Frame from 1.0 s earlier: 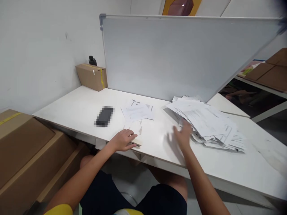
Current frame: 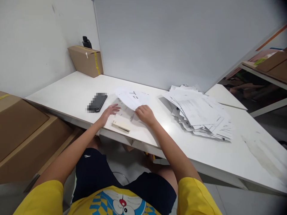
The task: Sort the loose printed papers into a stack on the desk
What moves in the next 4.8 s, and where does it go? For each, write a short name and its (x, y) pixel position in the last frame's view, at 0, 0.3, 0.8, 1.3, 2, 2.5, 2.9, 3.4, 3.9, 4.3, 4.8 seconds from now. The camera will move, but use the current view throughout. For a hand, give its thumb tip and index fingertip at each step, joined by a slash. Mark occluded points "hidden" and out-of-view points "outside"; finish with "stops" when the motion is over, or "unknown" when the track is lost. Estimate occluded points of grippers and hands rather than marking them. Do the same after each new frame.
printed sheets with signature lines: (132, 99) (119, 109) (120, 101) (127, 100) (127, 102) (132, 97) (153, 146) (154, 150) (146, 150) stops
left hand: (109, 104)/(118, 106) (103, 100)/(112, 104) (109, 105)/(106, 101) (111, 105)/(111, 104) (114, 107)/(115, 105) (112, 104)/(115, 102) (129, 133)/(133, 125) (130, 136)/(134, 126) (131, 137)/(135, 126) (128, 134)/(136, 130) (127, 133)/(134, 131)
right hand: (135, 111)/(136, 113) (129, 119)/(132, 121) (134, 110)/(138, 101) (141, 104)/(140, 103) (140, 109)/(139, 104) (146, 111)/(146, 107) (171, 163)/(173, 153) (171, 167)/(173, 156) (165, 165)/(165, 155) (166, 167)/(166, 157) (165, 164)/(164, 155)

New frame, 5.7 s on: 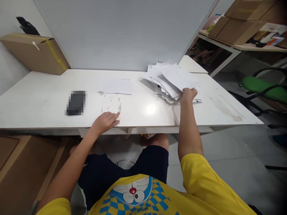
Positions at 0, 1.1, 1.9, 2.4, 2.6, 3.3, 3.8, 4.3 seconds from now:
cream stapler: (111, 118) (110, 123) stops
left hand: (118, 122)/(121, 114) (117, 122)/(118, 115) (117, 122)/(117, 116) stops
right hand: (180, 83)/(180, 83) (132, 91)/(130, 87) (129, 95)/(127, 89) (128, 95)/(126, 89) (129, 94)/(127, 88) (128, 94)/(126, 89) (128, 91)/(127, 92) (130, 88)/(129, 91)

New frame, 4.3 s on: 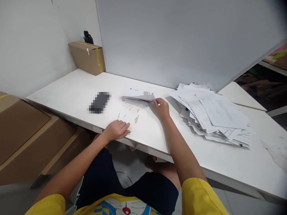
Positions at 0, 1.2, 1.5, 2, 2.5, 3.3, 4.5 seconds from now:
blank-backed sheets with bordered certificate: (139, 96) (160, 84) (161, 112) (170, 158) (164, 161) (159, 176) (183, 126)
left hand: (129, 131)/(130, 125) (128, 129)/(129, 124) (134, 141)/(135, 130) (148, 142)/(149, 134) (144, 152)/(145, 141) (141, 161)/(142, 153) (153, 128)/(154, 115)
right hand: (154, 100)/(152, 103) (172, 97)/(168, 100) (201, 130)/(180, 124) (206, 174)/(199, 167) (190, 169)/(203, 158) (192, 170)/(185, 180) (187, 141)/(192, 140)

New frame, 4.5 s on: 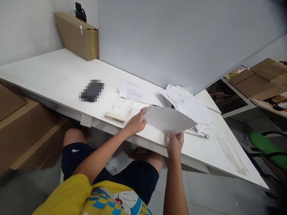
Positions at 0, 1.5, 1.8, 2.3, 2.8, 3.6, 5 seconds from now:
blank-backed sheets with bordered certificate: (170, 119) (145, 142) (144, 144) (143, 144) (141, 147) (142, 138) (160, 134)
cream stapler: (115, 118) (115, 118) (119, 118) (119, 119) (119, 123) (120, 116) (117, 116)
left hand: (145, 120)/(147, 108) (113, 131)/(121, 127) (122, 127)/(127, 114) (120, 127)/(127, 116) (118, 124)/(126, 120) (121, 118)/(124, 117) (124, 122)/(123, 115)
right hand: (171, 132)/(174, 131) (163, 153)/(166, 144) (164, 156)/(167, 145) (163, 156)/(165, 145) (163, 157)/(163, 146) (165, 149)/(165, 140) (177, 147)/(180, 139)

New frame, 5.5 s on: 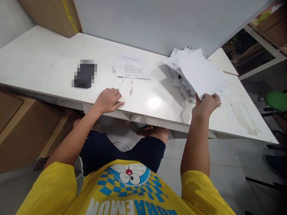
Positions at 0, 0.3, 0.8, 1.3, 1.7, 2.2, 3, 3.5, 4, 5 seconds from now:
sheets with bold text paragraphs: (133, 69) (133, 69) (131, 69) (138, 67) (143, 98) (148, 122) (161, 100) (145, 117) (142, 116) (146, 118)
left hand: (124, 104)/(120, 100) (123, 103)/(119, 100) (122, 102)/(117, 99) (121, 102)/(117, 99) (121, 110)/(123, 102) (127, 114)/(142, 114) (143, 104)/(134, 83) (121, 109)/(122, 94) (119, 110)/(122, 98) (117, 105)/(121, 96)

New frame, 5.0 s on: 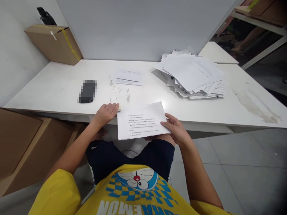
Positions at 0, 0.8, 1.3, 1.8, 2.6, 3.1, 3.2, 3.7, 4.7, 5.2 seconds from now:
sheets with bold text paragraphs: (143, 121) (145, 119) (189, 75) (187, 71) stops
printed sheets with a dark line: (128, 78) (128, 78) (128, 78) (128, 78) (127, 78) (126, 73) (124, 71) (120, 74) (121, 83) (126, 79)
left hand: (117, 113)/(120, 105) (119, 112)/(118, 101) (118, 108)/(119, 100) (118, 110)/(119, 100) (118, 109)/(118, 100) (117, 109)/(117, 101) (117, 109)/(117, 100) (116, 108)/(116, 99) stops
right hand: (160, 121)/(159, 115) (165, 119)/(164, 113) (199, 87)/(205, 83) (164, 76)/(180, 64) (139, 85)/(139, 86) (141, 78)/(138, 81) (139, 77)/(136, 79) (131, 82)/(131, 79) (136, 92)/(139, 97) (120, 87)/(124, 83)

